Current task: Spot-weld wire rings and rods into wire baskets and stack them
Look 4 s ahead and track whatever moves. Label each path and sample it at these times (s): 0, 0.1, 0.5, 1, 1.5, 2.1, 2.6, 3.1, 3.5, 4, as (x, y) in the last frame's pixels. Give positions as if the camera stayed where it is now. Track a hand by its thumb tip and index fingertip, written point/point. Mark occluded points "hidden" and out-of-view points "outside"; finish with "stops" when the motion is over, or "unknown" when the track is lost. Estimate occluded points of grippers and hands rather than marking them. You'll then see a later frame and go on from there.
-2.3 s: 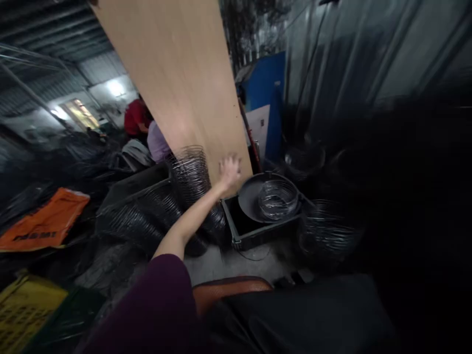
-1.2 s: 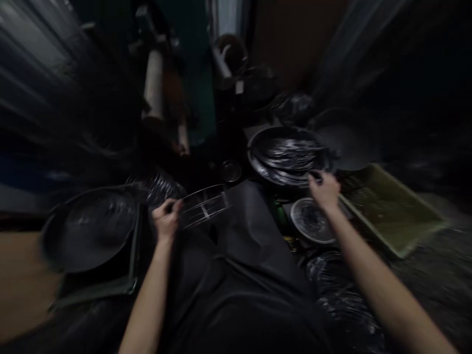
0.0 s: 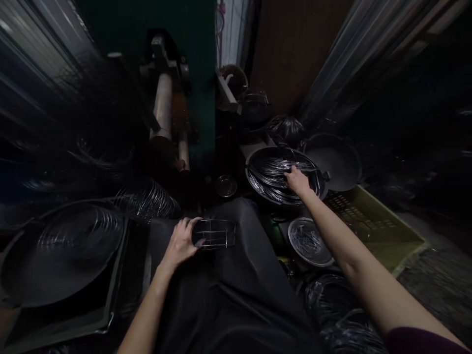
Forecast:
round wire basket frame: (214, 234) (211, 235) (206, 247) (206, 247) (206, 247) (193, 212) (179, 195) (178, 189) (176, 192) (185, 190)
curved wire handle: hidden hidden hidden (210, 160) (208, 195) (188, 162) (181, 167) (183, 166) (183, 168) (187, 161)
left hand: (203, 239)/(202, 219) (201, 238)/(198, 221) (196, 245)/(184, 218) (211, 182)/(221, 185) (202, 245)/(193, 210) (191, 218)/(183, 196) (182, 205)/(173, 182) (182, 199)/(173, 177) stops
right hand: (285, 181)/(285, 178) (284, 181)/(285, 176) (268, 187)/(269, 189) (225, 183)/(219, 185) (201, 220)/(207, 216) (183, 181)/(188, 179) (172, 166)/(180, 166) (175, 163)/(180, 162) (170, 163)/(180, 161) (205, 151)/(205, 152)

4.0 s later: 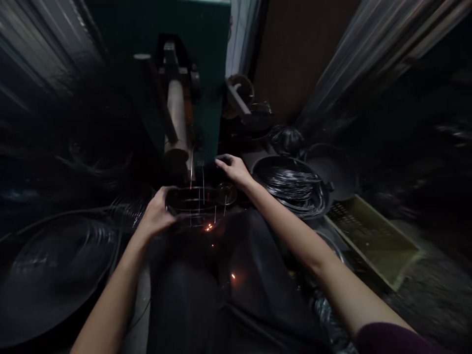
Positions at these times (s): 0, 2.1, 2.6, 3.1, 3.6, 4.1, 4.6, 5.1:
round wire basket frame: (198, 205) (210, 256) (215, 256) (214, 259) (221, 257) (226, 255) (218, 243) (202, 204)
curved wire handle: (198, 172) (201, 192) (205, 194) (203, 210) (227, 207) (219, 209) (200, 204) (192, 180)
curved wire handle: hidden hidden hidden hidden (268, 193) (252, 182) (214, 196) (202, 172)
left hand: (189, 213)/(179, 190) (185, 265)/(176, 249) (187, 268)/(180, 252) (240, 282)/(234, 251) (258, 260)/(258, 261) (206, 274)/(184, 244) (204, 256)/(194, 232) (191, 216)/(184, 188)
right hand: (217, 161)/(216, 162) (294, 164)/(300, 167) unknown

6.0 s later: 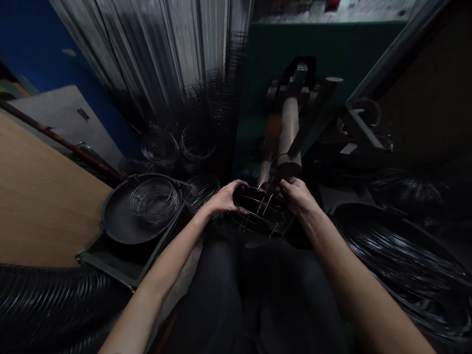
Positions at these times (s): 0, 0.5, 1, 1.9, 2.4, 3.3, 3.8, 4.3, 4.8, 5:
round wire basket frame: (262, 210) (260, 209) (260, 220) (280, 295) (272, 297) (268, 292) (268, 284) (278, 285) (274, 276) (278, 257)
curved wire handle: hidden hidden hidden (290, 254) (273, 236) (276, 248) (285, 241) (269, 228) (270, 229) hidden
curved wire handle: (272, 195) (269, 197) (281, 193) (288, 249) (274, 234) (292, 252) (285, 246) (295, 224) (284, 223) (290, 201)
left hand: (249, 215)/(249, 188) (246, 214)/(247, 187) (243, 224)/(248, 198) (270, 279)/(273, 266) (299, 246)/(311, 254) (295, 224)/(296, 239) (280, 224)/(276, 220) (263, 293)/(267, 262) (260, 285)/(262, 260) (263, 255)/(264, 231)
right hand: (271, 175)/(279, 179) (269, 176)/(275, 178) (287, 167)/(292, 171) (304, 250)/(292, 244) (264, 222)/(256, 218) (287, 293)/(273, 283) (292, 316)/(284, 320) (287, 247)/(286, 245) (273, 248)/(277, 246) (279, 213)/(282, 215)

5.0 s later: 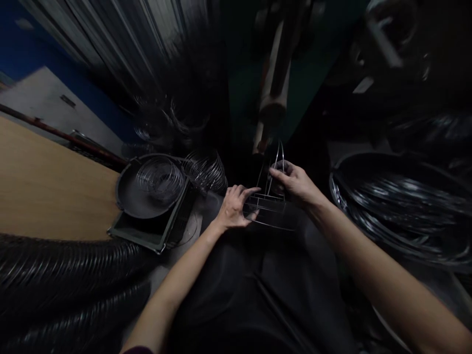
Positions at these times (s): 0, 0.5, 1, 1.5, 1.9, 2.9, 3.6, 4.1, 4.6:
round wire basket frame: (271, 210) (269, 178) (263, 171) (263, 174) (256, 171) (255, 170) (267, 218) (272, 311) (263, 302)
curved wire handle: (280, 154) (279, 140) (273, 140) (281, 144) (267, 145) (265, 145) (280, 178) (282, 183) (271, 200)
left hand: (258, 211)/(258, 189) (254, 183)/(250, 165) (251, 171)/(248, 153) (248, 170)/(247, 153) (241, 169)/(239, 153) (238, 168)/(236, 152) (263, 185)/(270, 191) (262, 177)/(253, 196) (248, 204)/(259, 194)
right hand: (268, 168)/(274, 171) (262, 141)/(269, 143) (259, 133)/(268, 134) (275, 123)/(279, 130) (259, 129)/(272, 133) (262, 128)/(270, 127) (249, 211)/(245, 207) (305, 199)/(303, 198) (299, 216)/(285, 198)

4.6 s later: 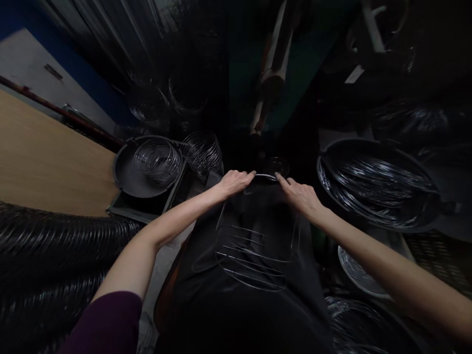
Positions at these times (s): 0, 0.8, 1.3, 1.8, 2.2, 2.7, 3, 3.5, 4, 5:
round wire basket frame: (254, 256) (255, 235) (258, 219) (255, 220) (251, 219) (258, 219) (261, 220) (260, 222) (254, 206) (252, 164)
curved wire handle: (265, 175) (257, 141) (258, 126) (258, 126) (256, 128) (260, 128) (263, 127) (266, 135) (285, 108) (299, 147)
left hand: (245, 178)/(254, 171) (248, 142)/(246, 143) (245, 132)/(250, 129) (246, 131)/(247, 130) (242, 132)/(244, 131) (244, 131)/(240, 134) (247, 131)/(243, 133) (245, 130)/(242, 136) (214, 194)/(226, 197) (234, 149)/(236, 155)
right hand: (289, 188)/(278, 173) (277, 149)/(267, 145) (272, 133)/(268, 134) (269, 133)/(266, 132) (266, 131)/(263, 130) (275, 133)/(275, 141) (276, 134)/(276, 142) (284, 154)/(284, 162) (320, 147)/(310, 153) (364, 254)/(359, 258)

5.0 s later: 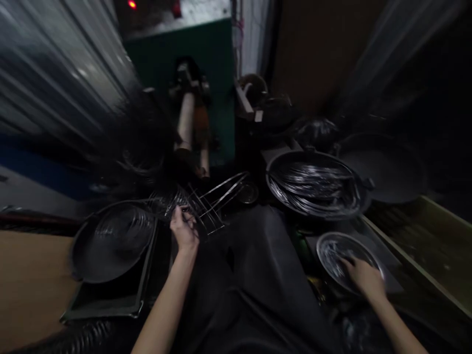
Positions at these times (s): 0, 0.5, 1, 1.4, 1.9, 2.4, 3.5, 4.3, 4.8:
round wire basket frame: (201, 211) (176, 214) (170, 209) (170, 207) (170, 206) (171, 209) (164, 214) (195, 230) (190, 221)
curved wire handle: (232, 185) (204, 187) (198, 189) (195, 190) (194, 185) (195, 185) (187, 195) (214, 193) (221, 200)
short metal rod: hidden (276, 217) (202, 187) (199, 187) (198, 184) (198, 182) (193, 192) hidden hidden
left hand: (177, 206)/(184, 208) (158, 212)/(169, 213) (152, 211)/(164, 214) (152, 209)/(164, 212) (152, 204)/(163, 208) (153, 201)/(163, 206) (153, 210)/(165, 215) (170, 217)/(181, 224) (174, 218)/(182, 227)
right hand: (340, 256)/(339, 262) (275, 218)/(276, 218) (200, 189)/(208, 189) (197, 189)/(205, 189) (196, 185)/(204, 186) (199, 184)/(203, 184) (177, 206)/(179, 203) (244, 237)/(241, 231) (331, 257)/(337, 264)

